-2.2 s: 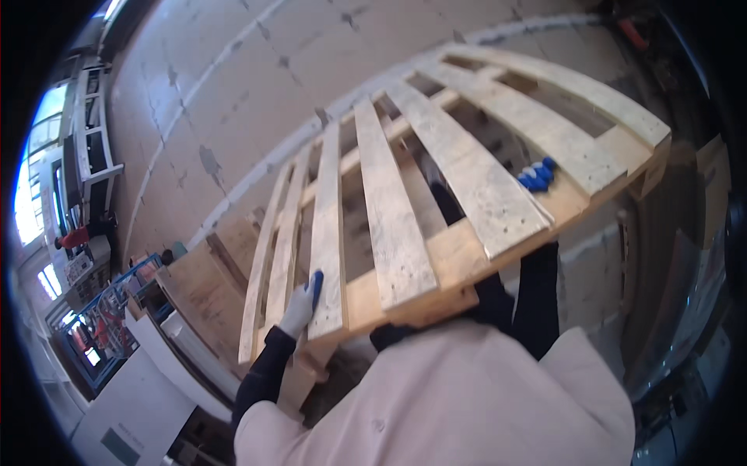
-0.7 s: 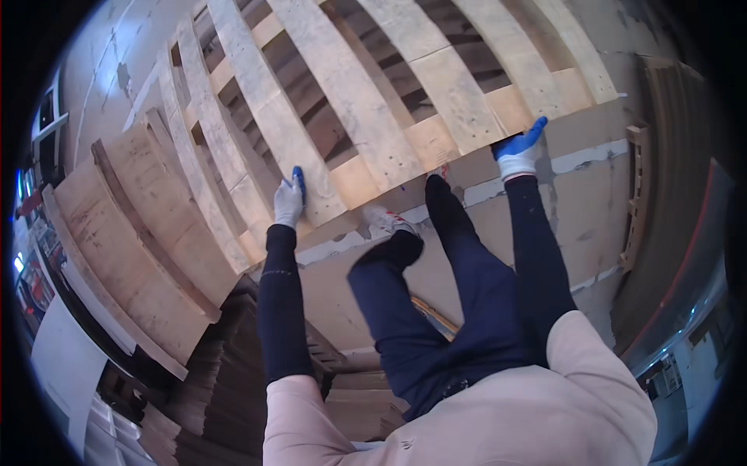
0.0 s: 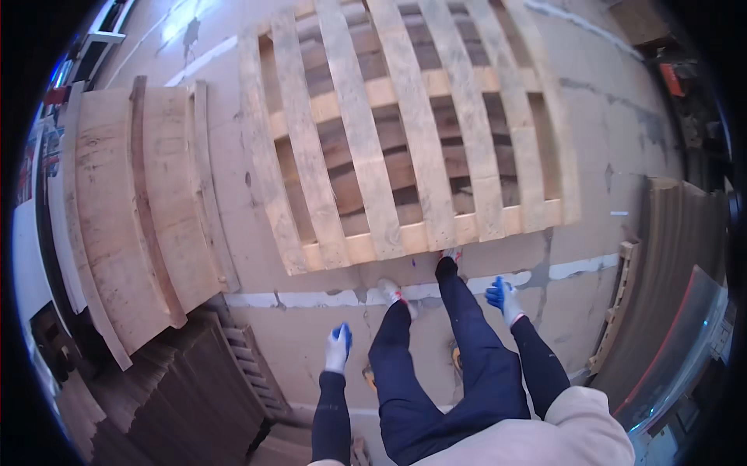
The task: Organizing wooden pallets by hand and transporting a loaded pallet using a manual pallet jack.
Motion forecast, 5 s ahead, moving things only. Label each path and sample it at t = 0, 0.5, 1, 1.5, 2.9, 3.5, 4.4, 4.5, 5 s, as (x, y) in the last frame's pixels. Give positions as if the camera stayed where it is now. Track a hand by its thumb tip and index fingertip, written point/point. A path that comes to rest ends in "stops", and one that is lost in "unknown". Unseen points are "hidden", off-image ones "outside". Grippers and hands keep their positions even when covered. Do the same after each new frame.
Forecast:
plywood-topped pallet: (105, 216) (105, 216) (105, 216) (105, 216) (110, 204) (126, 190) (140, 192) (142, 192) (115, 214)
left hand: (344, 324)/(350, 331) (310, 379)/(320, 380) (245, 397)/(256, 392) (133, 382)/(136, 378) (126, 304)/(134, 308) (142, 307)/(147, 304) (141, 312)/(160, 315) (141, 304)/(164, 315) (124, 311)/(132, 331)
right hand: (501, 277)/(494, 284) (478, 288)/(475, 295) (348, 295)/(358, 294) (186, 312)/(195, 314) (107, 243)/(124, 237) (108, 230)/(130, 222) (118, 113)/(125, 130) (125, 101)/(120, 126) (105, 124)/(103, 148)

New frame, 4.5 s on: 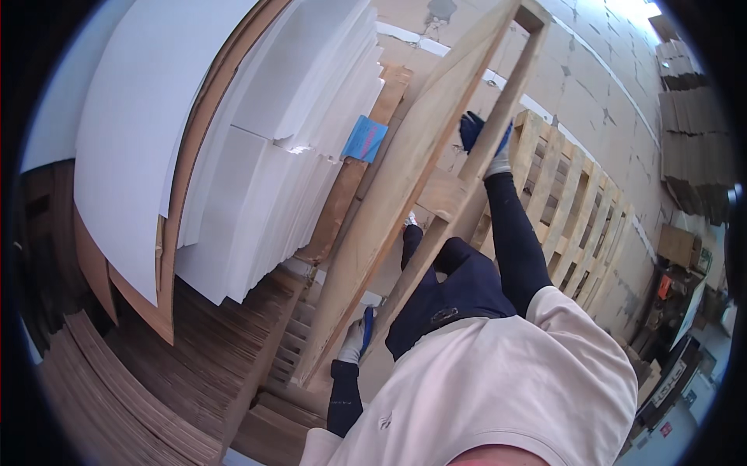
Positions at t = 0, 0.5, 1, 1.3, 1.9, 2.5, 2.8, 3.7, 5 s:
plywood-topped pallet: (426, 192) (394, 191) (425, 163) (558, 124) (701, 149) (605, 238) (572, 230) (538, 285) (527, 257)
left hand: (370, 310)/(371, 319) (341, 313)/(349, 340) (320, 337)/(331, 356) (312, 370)/(318, 376) (673, 181)/(645, 204) (551, 234)/(551, 221) (505, 273)/(510, 257) (428, 284)/(418, 278) (440, 208)/(422, 200)
right hand: (513, 120)/(467, 111) (487, 109)/(455, 119) (532, 105)/(492, 104) (631, 105)/(604, 75) (727, 228)/(726, 201) (604, 321)/(610, 304) (521, 279)/(524, 274) (503, 317)/(504, 309) (434, 306)/(430, 302)

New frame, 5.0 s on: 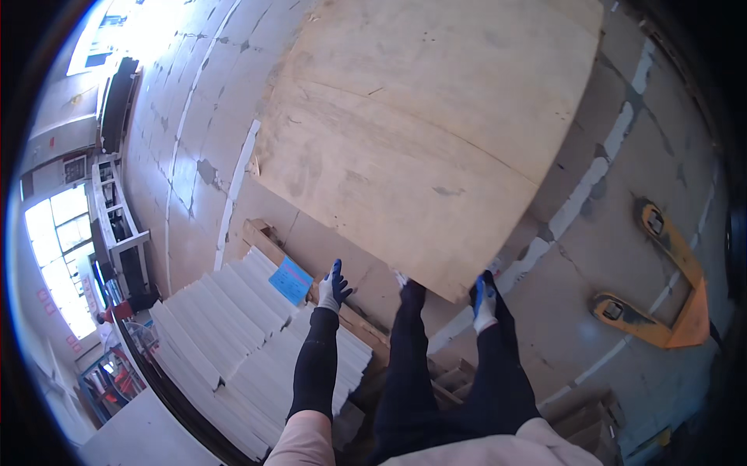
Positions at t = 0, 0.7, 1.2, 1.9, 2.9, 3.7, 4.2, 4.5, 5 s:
plywood-topped pallet: (426, 122) (402, 97) (404, 116) (389, 96) (449, 55) stops
left hand: (332, 264)/(335, 270) (282, 206)/(303, 204) (285, 208)/(305, 205) (277, 182)/(296, 178) (316, 312)/(323, 319) (441, 394)/(441, 401) (469, 393)/(465, 395) (574, 381)/(564, 378) (649, 372)/(642, 371)
right hand: (480, 280)/(477, 278) (478, 271)/(478, 271) (473, 272)/(471, 276) (460, 257)/(459, 256) (493, 279)/(492, 282) (546, 428)/(541, 427) (584, 426)/(580, 421) (589, 441)/(583, 437) (580, 444)/(580, 441)

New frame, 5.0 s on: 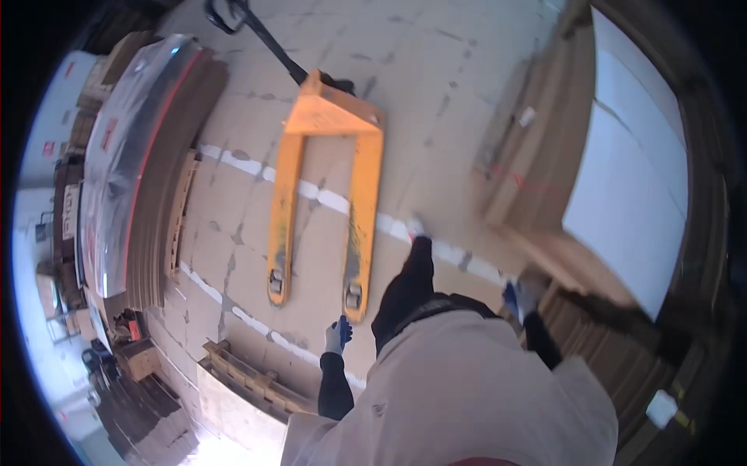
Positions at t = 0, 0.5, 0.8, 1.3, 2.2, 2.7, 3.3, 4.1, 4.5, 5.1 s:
orange manual pallet jack: (333, 126) (333, 126) (325, 44) outside (278, 11) outside (247, 3) (217, 24) (215, 33) (256, 14)
left hand: (338, 312)/(343, 319) outside/(207, 11) (194, 8)/(186, 23) outside (195, 10)/(207, 21) outside outside outside outside outside
right hand: (512, 282)/(505, 286) (521, 189)/(514, 193) (512, 98)/(506, 102) (467, 17)/(465, 26) outside (250, 7)/(254, 12) (232, 18)/(226, 28) (219, 35)/(212, 43) (233, 34)/(223, 37) (283, 26)/(271, 30)

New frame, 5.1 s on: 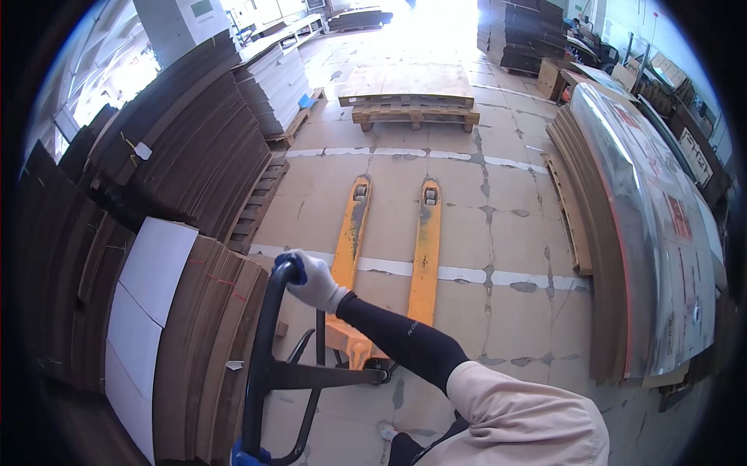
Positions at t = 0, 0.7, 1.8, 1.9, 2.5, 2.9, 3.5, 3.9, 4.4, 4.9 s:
orange manual pallet jack: (368, 338) (266, 347) (227, 278) (228, 277) (249, 268) (287, 257) (366, 237) (384, 180) (416, 136) (433, 110)
left hand: (245, 459)/(241, 450) (139, 344)/(153, 347) (184, 181)/(197, 190) (185, 180)/(198, 190) (234, 147)/(251, 162) (266, 134)/(280, 153) (307, 117)/(323, 132) (299, 141)/(320, 151) (325, 93)/(343, 105) (331, 75)/(346, 84)
right hand: (286, 278)/(284, 257) (226, 257)/(232, 247) (202, 307)/(208, 301) (202, 307)/(208, 300) (209, 296)/(218, 292) (236, 294)/(245, 288) (351, 259)/(363, 254) (472, 197)/(485, 193) (466, 144)/(472, 141) (449, 89)/(452, 91)

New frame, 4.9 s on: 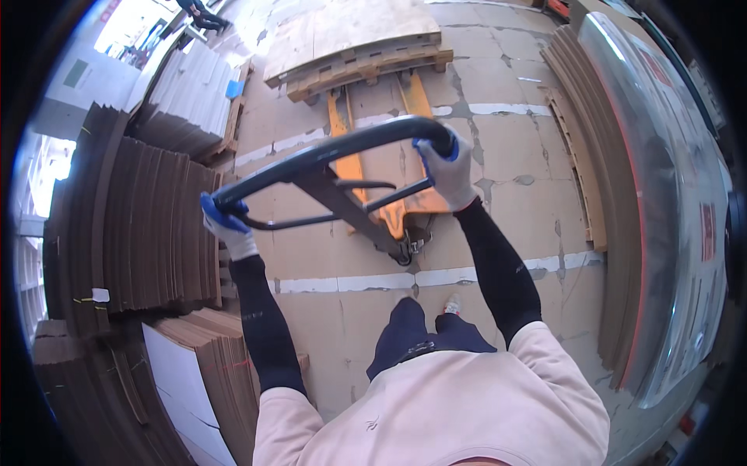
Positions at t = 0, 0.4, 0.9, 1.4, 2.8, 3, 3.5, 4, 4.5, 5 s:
orange manual pallet jack: (394, 204) (347, 138) (329, 89) (355, 42) (357, 63) (344, 62) (353, 66) (356, 67) (340, 47) (358, 64)
left hand: (199, 197)/(231, 189) (219, 106)/(243, 106) (241, 44)/(257, 51) (245, 14)/(252, 21) (386, 225)/(382, 222) (355, 171)/(344, 169) (379, 235)/(375, 234) (387, 245)/(383, 245) (348, 143)/(335, 137) (387, 244)/(383, 245)
right hand: (418, 138)/(423, 139) (420, 63)/(422, 65) (395, 9)/(399, 12) outside (431, 211)/(431, 207) (399, 154)/(407, 148) (418, 222)/(420, 219) (425, 234)/(428, 232) (390, 129)/(400, 115) (427, 230)/(429, 226)

